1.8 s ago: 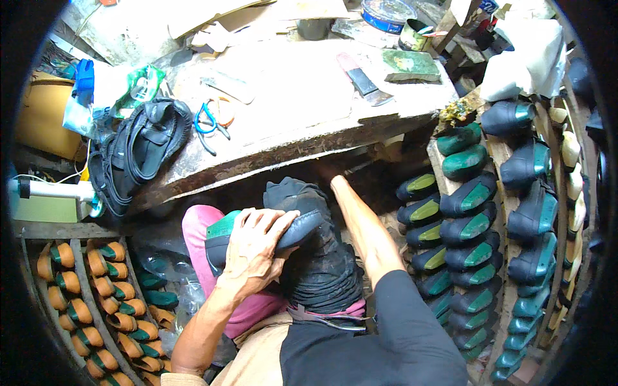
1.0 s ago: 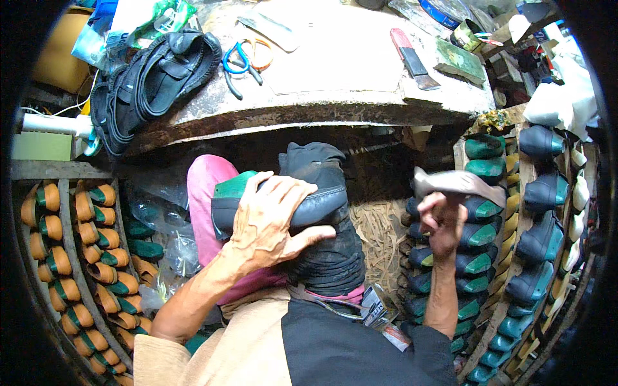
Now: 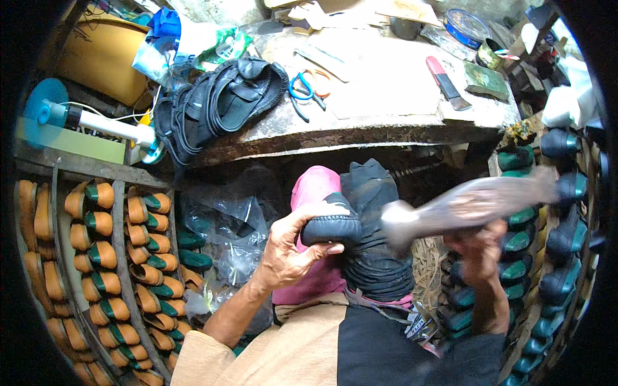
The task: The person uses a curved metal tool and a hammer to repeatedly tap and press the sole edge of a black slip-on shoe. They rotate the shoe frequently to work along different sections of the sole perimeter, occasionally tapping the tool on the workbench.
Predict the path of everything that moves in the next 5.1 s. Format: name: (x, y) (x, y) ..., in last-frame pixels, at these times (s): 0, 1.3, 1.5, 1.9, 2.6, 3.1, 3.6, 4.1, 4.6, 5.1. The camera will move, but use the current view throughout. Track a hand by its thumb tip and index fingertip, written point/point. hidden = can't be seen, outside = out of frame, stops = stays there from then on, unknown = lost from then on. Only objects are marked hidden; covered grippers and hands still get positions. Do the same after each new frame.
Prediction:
black slip-on shoe on green last: (331, 224) (362, 231) (318, 231) (300, 240) (367, 235) (371, 218) (351, 226) (353, 239) (356, 247) (363, 243)
wooden-handled cobbler's hammer: (468, 212) (423, 203) (375, 202) (393, 230) (421, 185) (407, 177) hidden hidden hidden hidden
curved metal lasting pliers: (377, 306) (377, 306) (377, 306) (377, 306) (377, 306) (377, 306) (371, 300) (410, 294) (395, 275) (397, 261)
left hand: (340, 249)/(334, 214) (369, 254)/(371, 223) (318, 253)/(314, 222) (294, 270)/(289, 236) (378, 264)/(387, 217) (388, 238)/(398, 196) (364, 208)/(351, 178) (359, 232)/(346, 194) (355, 232)/(364, 218) (367, 241)/(376, 216)
right hand: (458, 217)/(438, 209) (419, 234)/(452, 225) (376, 231)/(405, 223) (371, 249)/(373, 243) (423, 196)/(426, 205) (405, 175)/(410, 172) (382, 315)/(398, 303) (407, 297)/(407, 305) (405, 288)/(401, 288) (414, 282)/(418, 276)

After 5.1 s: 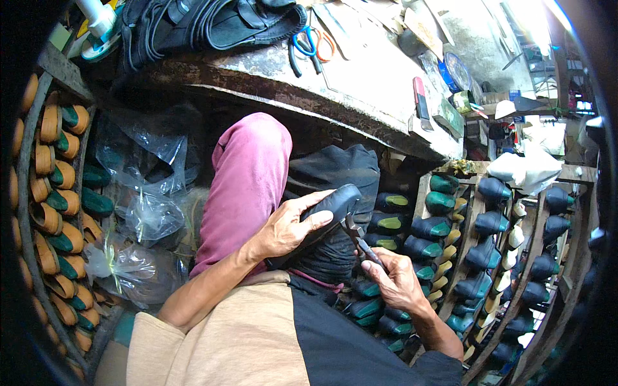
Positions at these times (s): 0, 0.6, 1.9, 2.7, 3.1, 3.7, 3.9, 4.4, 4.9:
black slip-on shoe on green last: (321, 218) (322, 212) (322, 220) (322, 224) (323, 217) (316, 221) (312, 215) (304, 206) (313, 203)
curved metal lasting pliers: (361, 241) (343, 245) (338, 261) (326, 267) (326, 260) (376, 208) (365, 198) (386, 72) (375, 66)
left hand: (331, 217)/(335, 194) (329, 221)/(330, 193) (329, 227)/(335, 197) (332, 233)/(338, 205) (339, 226)/(340, 196) (352, 221)/(348, 199) (347, 214)/(340, 194) (329, 184)/(334, 168) (334, 187)/(337, 169)
right hand: (363, 264)/(362, 260) (340, 261)/(346, 267) (336, 281)/(324, 279) (312, 285)/(318, 290) (313, 276)/(316, 284) (380, 235)/(380, 252) (369, 224)/(374, 239) (379, 87)/(385, 85) (375, 86)/(382, 85)

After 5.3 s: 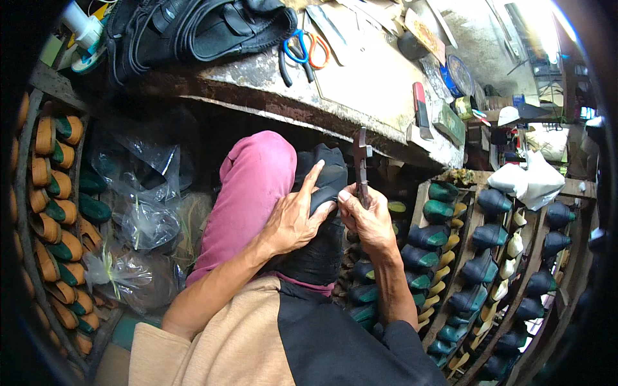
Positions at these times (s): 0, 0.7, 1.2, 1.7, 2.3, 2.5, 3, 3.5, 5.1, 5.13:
black slip-on shoe on green last: (314, 210) (317, 211) (310, 221) (301, 223) (298, 232) (300, 230) (288, 230) (277, 231) (288, 232) (288, 232)
curved metal lasting pliers: (362, 169) (348, 170) (362, 214) (378, 228) (336, 220) (341, 237) (336, 268) (294, 265) (296, 259) (296, 259)
left hand: (328, 205)/(317, 160) (327, 207)/(318, 164) (329, 206)/(318, 162) (325, 205)/(311, 162) (319, 220)/(316, 168) (318, 224)/(325, 182) (259, 213)/(257, 190) (247, 218)/(244, 195) (278, 232)/(280, 212) (281, 234)/(281, 211)
right hand: (341, 193)/(341, 198) (329, 197)/(334, 201) (339, 246)/(367, 211) (348, 251)/(382, 214) (324, 250)/(353, 221) (331, 262)/(353, 240) (314, 290)/(320, 294) (298, 293)/(297, 298) (293, 281)/(305, 279) (293, 281)/(305, 279)

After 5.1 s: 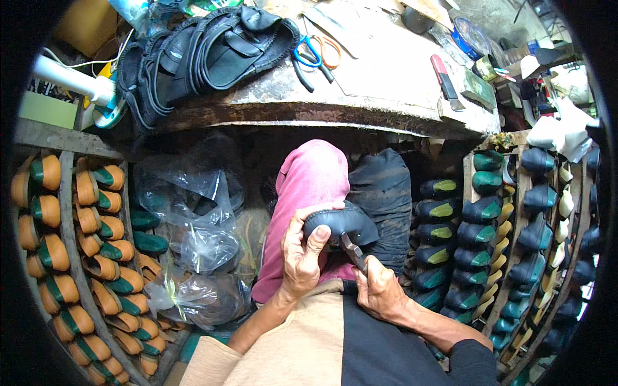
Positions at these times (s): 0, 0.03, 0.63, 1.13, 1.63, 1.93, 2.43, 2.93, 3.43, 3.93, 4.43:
black slip-on shoe on green last: (340, 227) (340, 227) (343, 228) (337, 221) (335, 207) (334, 208) (339, 209) (337, 211) (338, 209) (330, 207) (354, 224)
curved metal lasting pliers: (354, 253) (354, 253) (361, 260) (364, 217) (403, 63) (400, 61) (361, 152) (353, 155) (381, 213) (353, 207) (417, 178)
left hand: (330, 229)/(330, 209) (333, 230)/(331, 209) (350, 222)/(334, 204) (346, 218)/(329, 196) (326, 184)/(311, 174) (329, 187)/(312, 175) (342, 194)/(328, 178) (339, 194)/(324, 179) (338, 193)/(320, 179) (336, 196)/(318, 178) (368, 236)/(354, 205)
right hand: (353, 275)/(365, 271) (353, 275)/(365, 271) (369, 285)/(378, 283) (373, 237)/(387, 245) (402, 76)/(406, 74) (400, 77)/(406, 77) (346, 180)/(349, 187) (337, 185)/(346, 190) (364, 238)/(385, 196) (357, 240)/(361, 203) (408, 203)/(423, 168)

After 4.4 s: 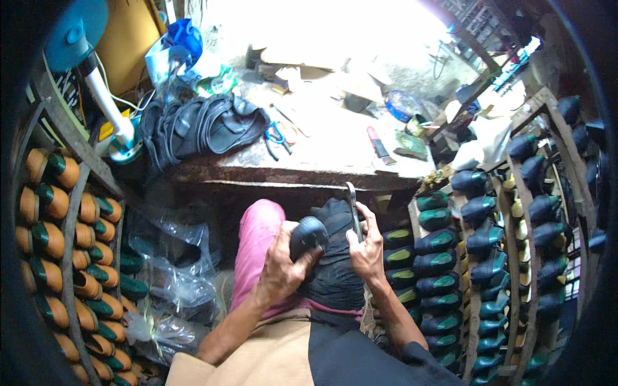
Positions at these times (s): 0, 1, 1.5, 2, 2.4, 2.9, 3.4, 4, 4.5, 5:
black slip-on shoe on green last: (309, 243) (310, 256) (302, 246) (301, 247) (305, 250) (307, 246) (304, 244) (292, 247) stops
wooden-handled cobbler's hammer: hidden (335, 222) (342, 220) (348, 241) (326, 244) (332, 238) (347, 235) (379, 231) (357, 238) (362, 226)
curved metal lasting pliers: (354, 212) (365, 161) stops
left hand: (320, 252)/(307, 229) (322, 262)/(302, 243) (318, 238)/(304, 226) (313, 247)/(302, 206) (315, 245)/(317, 209) (318, 236)/(310, 211) (320, 241)/(294, 216) (321, 246)/(301, 239) (319, 246)/(298, 242) (314, 248)/(302, 247)
right hand: (352, 233)/(359, 205) (332, 216)/(337, 222) (336, 217)/(340, 222) (341, 252)/(341, 235) (322, 255)/(320, 245) (320, 249)/(320, 241) (338, 248)/(337, 236) (371, 243)/(368, 235) (352, 229)/(360, 218) (353, 237)/(362, 227)

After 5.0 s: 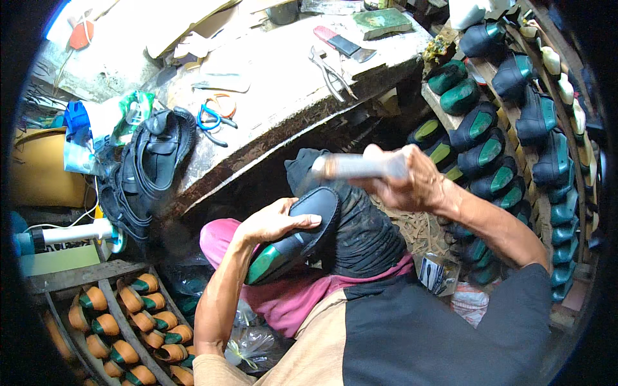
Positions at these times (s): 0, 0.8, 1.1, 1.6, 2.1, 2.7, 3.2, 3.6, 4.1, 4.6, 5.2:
black slip-on shoe on green last: (295, 232) (301, 226) (315, 226) (310, 226) (298, 221) (288, 228) (283, 221) (319, 238) (318, 225) (300, 233) (318, 236)
wooden-handled cobbler's hammer: (365, 169) (364, 172) (359, 170) (345, 169) (390, 137) (354, 186) (347, 193) (385, 179) (353, 147) hidden hidden
curved metal lasting pliers: (331, 73) (331, 73) (331, 73) (331, 73) (331, 73) (331, 73) (331, 73) (331, 73) (331, 73) (326, 66) (333, 199)
left hand: (321, 222)/(314, 216) (320, 220)/(301, 210) (330, 230)/(301, 218) (326, 231)/(294, 207) (287, 196)/(287, 207) (284, 191)/(284, 204) (280, 188)/(282, 201) (334, 250)/(305, 215) (331, 250)/(303, 213) (305, 221)/(273, 197) (306, 221)/(294, 203)
right hand: (360, 190)/(366, 171) (364, 192)/(361, 182) (367, 190)/(374, 176) (352, 183)/(357, 180) (375, 162)/(364, 152) (344, 202)/(355, 183) (351, 204)/(338, 190) (377, 177)/(388, 183) (354, 148)/(352, 140) (327, 81)/(343, 67) (352, 211)/(365, 222)

